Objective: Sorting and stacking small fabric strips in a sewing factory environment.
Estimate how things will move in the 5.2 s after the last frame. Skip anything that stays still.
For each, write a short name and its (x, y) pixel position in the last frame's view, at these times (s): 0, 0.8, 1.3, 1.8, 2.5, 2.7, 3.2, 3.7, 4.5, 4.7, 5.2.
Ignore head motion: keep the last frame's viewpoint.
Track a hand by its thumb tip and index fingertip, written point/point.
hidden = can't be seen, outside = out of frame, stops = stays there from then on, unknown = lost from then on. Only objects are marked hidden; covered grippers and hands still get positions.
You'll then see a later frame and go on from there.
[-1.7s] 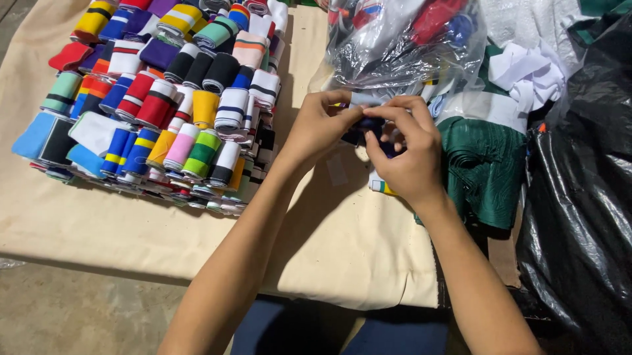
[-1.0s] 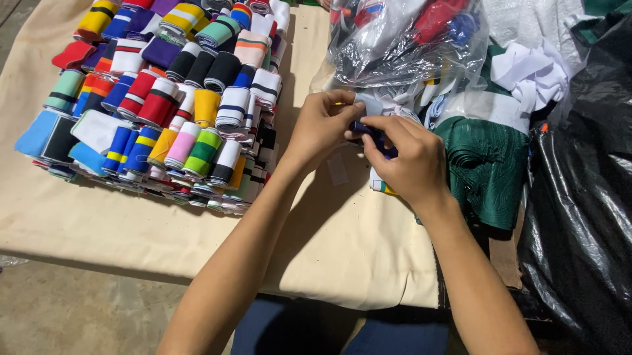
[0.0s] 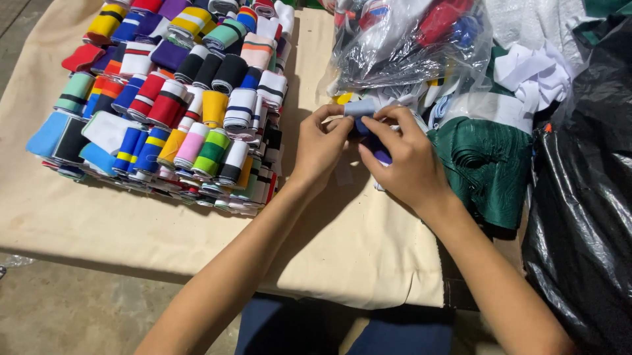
navy and grey-blue fabric roll: (360, 116) (374, 125) (374, 126) (371, 124) (371, 125) (370, 122) (370, 129) (369, 124) (376, 119) (377, 120) (381, 128)
left hand: (350, 124)/(353, 113) (361, 123)/(364, 117) (372, 125)/(367, 120) (366, 124)/(367, 114) (372, 125)/(368, 124) (368, 128)/(362, 120) (367, 121)/(367, 115) (366, 125)/(366, 115) (381, 125)/(377, 116) (376, 122)/(375, 113) (376, 129)/(379, 119)
right hand: (363, 139)/(366, 121) (380, 132)/(375, 128) (383, 127)/(384, 120) (376, 135)/(371, 128) (378, 135)/(378, 123) (376, 134)/(374, 124) (377, 131)/(376, 121) (369, 134)/(378, 126) (382, 128)/(386, 121) (378, 130)/(391, 110) (386, 123)/(389, 106)

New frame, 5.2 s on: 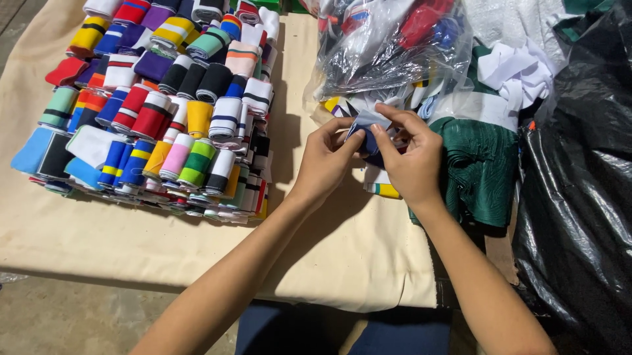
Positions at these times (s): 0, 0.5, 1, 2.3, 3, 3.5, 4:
navy and grey-blue fabric roll: (368, 130) (355, 128) (367, 129) (180, 116) (179, 112) (176, 112) (174, 118)
purple fabric strip with white and yellow bands: (376, 160) (376, 160) (376, 160) (376, 160) (376, 160) (376, 160) (369, 136)
left hand: (364, 132)/(367, 121) (348, 132)/(353, 116) (359, 126)/(358, 116) (166, 160)/(153, 139) (162, 158)/(153, 138) (159, 155)/(160, 140) (336, 180)/(327, 166)
right hand: (373, 125)/(376, 108) (359, 135)/(355, 132) (373, 125)/(371, 120) (146, 106)/(138, 99) (155, 117)/(157, 114) (156, 116)/(156, 116) (355, 149)/(357, 145)

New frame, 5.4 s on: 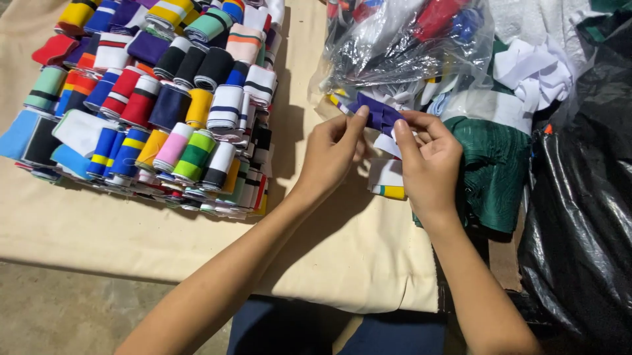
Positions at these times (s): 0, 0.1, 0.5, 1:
purple fabric strip with white and yellow bands: (379, 116) (373, 119) (348, 122) (338, 140)
left hand: (371, 108)/(365, 138) (364, 106)/(373, 115) (326, 90)/(357, 88) (310, 91)/(335, 91)
right hand: (399, 121)/(400, 115) (381, 130)/(390, 115) (352, 152)/(363, 132) (364, 167)/(378, 177)

